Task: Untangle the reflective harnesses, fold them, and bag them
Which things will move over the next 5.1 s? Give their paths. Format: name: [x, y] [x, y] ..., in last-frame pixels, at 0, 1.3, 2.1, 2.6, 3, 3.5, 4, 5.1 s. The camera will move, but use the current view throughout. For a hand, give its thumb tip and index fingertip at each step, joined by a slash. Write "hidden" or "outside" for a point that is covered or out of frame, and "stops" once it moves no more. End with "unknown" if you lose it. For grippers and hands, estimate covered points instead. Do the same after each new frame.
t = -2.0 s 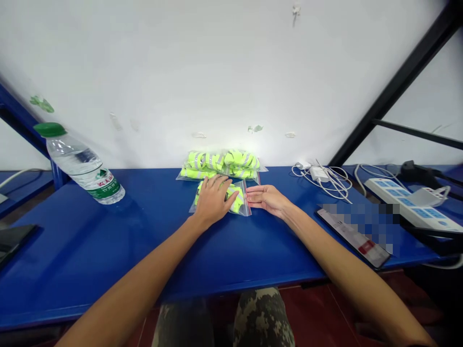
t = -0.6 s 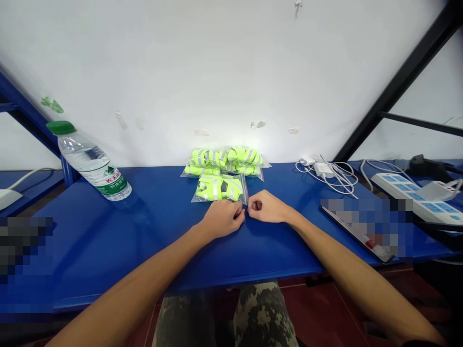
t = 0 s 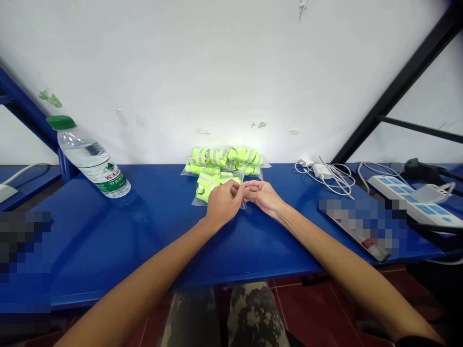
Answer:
clear zip bag: [218, 190] [216, 190] [214, 189] [214, 186] [218, 185] [217, 195] [192, 191] [207, 220]
neon yellow reflective harness: [216, 187] [214, 188] [210, 188] [210, 184] [214, 184] [216, 195] [283, 178] [304, 173]
clear zip bag: [246, 155] [246, 155] [246, 155] [246, 155] [246, 155] [246, 155] [246, 155] [250, 182]
neon yellow reflective harness: [245, 155] [245, 155] [245, 155] [245, 155] [245, 155] [245, 155] [245, 155] [248, 184]
left hand: [243, 189]/[241, 194] [242, 190]/[240, 196] [241, 189]/[236, 191] [238, 187]/[237, 190] [240, 189]/[238, 194] [199, 176]/[197, 181] [179, 169]/[166, 161] [227, 204]/[224, 192]
right hand: [242, 194]/[243, 186] [238, 195]/[243, 187] [238, 190]/[240, 182] [239, 189]/[241, 180] [242, 192]/[237, 187] [232, 193]/[233, 197] [305, 153]/[304, 149] [248, 171]/[252, 164]

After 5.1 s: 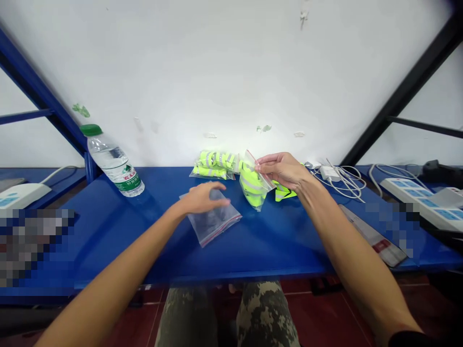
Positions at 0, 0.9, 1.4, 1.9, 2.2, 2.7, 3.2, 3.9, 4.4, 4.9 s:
clear zip bag: [213, 217] [209, 208] stops
clear zip bag: [255, 182] [264, 187] [283, 183] [276, 171] [243, 183] [199, 181] [207, 204] [198, 202] [188, 209] [177, 207]
neon yellow reflective harness: [252, 184] [262, 192] [287, 181] [275, 169] [260, 187] [263, 204] [282, 170] [300, 174] stops
clear zip bag: [251, 170] [251, 170] [251, 170] [251, 170] [251, 170] [251, 170] [251, 170] [249, 168] [250, 160] [254, 177]
neon yellow reflective harness: [251, 170] [251, 170] [251, 170] [251, 170] [251, 170] [251, 170] [251, 170] [249, 168] [249, 160] [252, 179]
left hand: [232, 203]/[229, 192] [257, 175]/[251, 184] [275, 179]/[272, 190] [245, 157]/[254, 175] [217, 154]/[216, 179] [174, 151]/[173, 173] [213, 179]/[202, 175] [225, 186]/[221, 193] [223, 220]/[226, 203] [257, 161]/[252, 174]
right hand: [252, 171]/[256, 165] [266, 175]/[271, 177] [277, 185]/[280, 180] [295, 180]/[290, 174] [278, 189]/[268, 191] [288, 195]/[286, 206] [297, 177]/[303, 166] [262, 160]/[265, 164] [262, 156]/[260, 153] [251, 174]/[254, 167]

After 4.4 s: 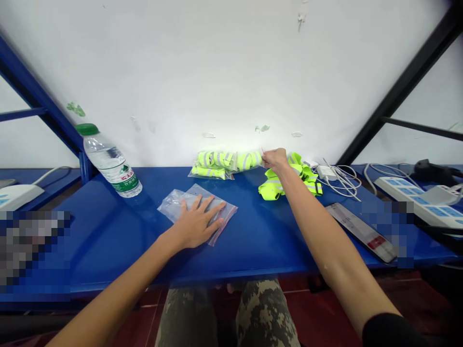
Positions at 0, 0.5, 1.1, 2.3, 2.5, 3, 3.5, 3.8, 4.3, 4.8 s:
clear zip bag: [187, 209] [173, 207] stops
clear zip bag: [249, 160] [253, 176] [252, 181] [255, 185] [254, 185] [264, 179] [271, 170] [246, 178] [218, 193] [197, 203]
neon yellow reflective harness: [247, 160] [252, 178] [251, 182] hidden hidden [268, 177] [274, 168] [255, 177] [271, 155] [260, 174]
left hand: [223, 220]/[225, 203] [256, 161]/[251, 173] [257, 170]/[253, 180] [264, 174]/[258, 183] [263, 174]/[256, 185] [261, 172]/[255, 184] [234, 157]/[244, 168] [211, 152]/[215, 172] unknown
right hand: [260, 156]/[258, 153] [250, 174]/[253, 166] [254, 179]/[257, 178] [260, 181]/[260, 180] [259, 183]/[260, 182] [270, 174]/[276, 176] [289, 158]/[296, 161] [259, 189]/[256, 192] [290, 163]/[287, 164] [257, 186]/[253, 175]

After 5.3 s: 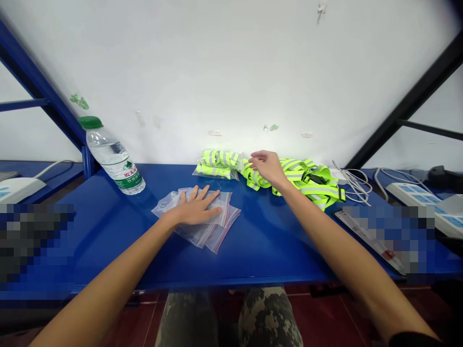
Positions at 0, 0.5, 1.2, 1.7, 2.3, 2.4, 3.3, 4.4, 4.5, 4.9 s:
clear zip bag: [205, 210] [194, 209] [194, 209] [194, 209] [194, 209] [194, 209] [194, 209] [194, 209] [194, 209] hidden
clear zip bag: [223, 158] [242, 165] [244, 181] [243, 183] [246, 180] [247, 179] [247, 182] [204, 198] [198, 200] [205, 210]
neon yellow reflective harness: [221, 158] [240, 165] [239, 179] [241, 182] [244, 179] [245, 178] [244, 182] [274, 168] [272, 163] [259, 165]
left hand: [224, 208]/[219, 191] [241, 164]/[241, 164] [256, 180]/[254, 185] [264, 199]/[261, 193] [264, 188]/[262, 195] [262, 184]/[260, 192] [266, 193]/[267, 195] unknown
right hand: [253, 163]/[250, 158] [247, 169]/[249, 162] [256, 186]/[257, 182] [260, 197]/[263, 189] [265, 186]/[265, 182] [263, 184]/[265, 179] [259, 190]/[261, 194] [310, 157]/[309, 156] [303, 149]/[309, 147] [253, 172]/[254, 175]

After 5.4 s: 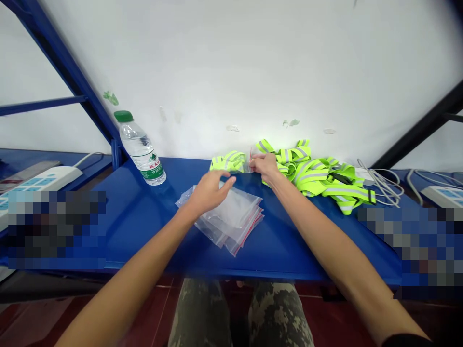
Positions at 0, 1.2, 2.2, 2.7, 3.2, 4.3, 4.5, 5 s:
clear zip bag: [233, 162] [252, 171] [262, 171] [282, 154] [222, 197] [211, 209] [214, 207] [195, 202]
neon yellow reflective harness: [229, 162] [242, 168] [251, 169] [272, 154] [305, 147] [257, 160] [272, 154] [284, 134]
left hand: [236, 177]/[233, 177] [265, 176]/[262, 180] [268, 166]/[269, 169] [247, 140]/[245, 149] [205, 164]/[197, 176] [231, 213]/[226, 197] [240, 220]/[233, 201] [250, 194]/[235, 173]
right hand: [244, 161]/[247, 157] [265, 173]/[264, 172] [267, 177]/[268, 183] [282, 166]/[286, 171] [326, 148]/[330, 151] [271, 154]/[274, 152] [292, 139]/[296, 141] [303, 90]/[300, 79]

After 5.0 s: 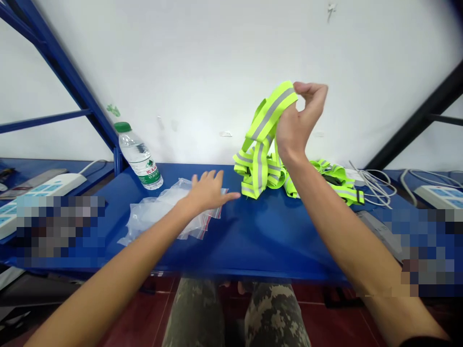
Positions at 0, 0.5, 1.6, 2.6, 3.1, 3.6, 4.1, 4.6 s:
clear zip bag: [184, 204] [183, 193] stops
neon yellow reflective harness: [264, 140] [261, 169] [251, 172] [256, 185] stops
left hand: [240, 196]/[227, 177] [256, 164]/[252, 157] [246, 160]/[240, 150] [238, 157]/[233, 170] [239, 153]/[238, 152] [252, 154]/[248, 154] [257, 164]/[251, 155] [255, 151]/[257, 160]
right hand: [281, 100]/[279, 90] [279, 151]/[275, 144] [258, 181]/[261, 174] [276, 170]/[276, 170] [272, 162]/[267, 157] [261, 175]/[263, 171] [260, 177]/[262, 166] [268, 167]/[267, 168]

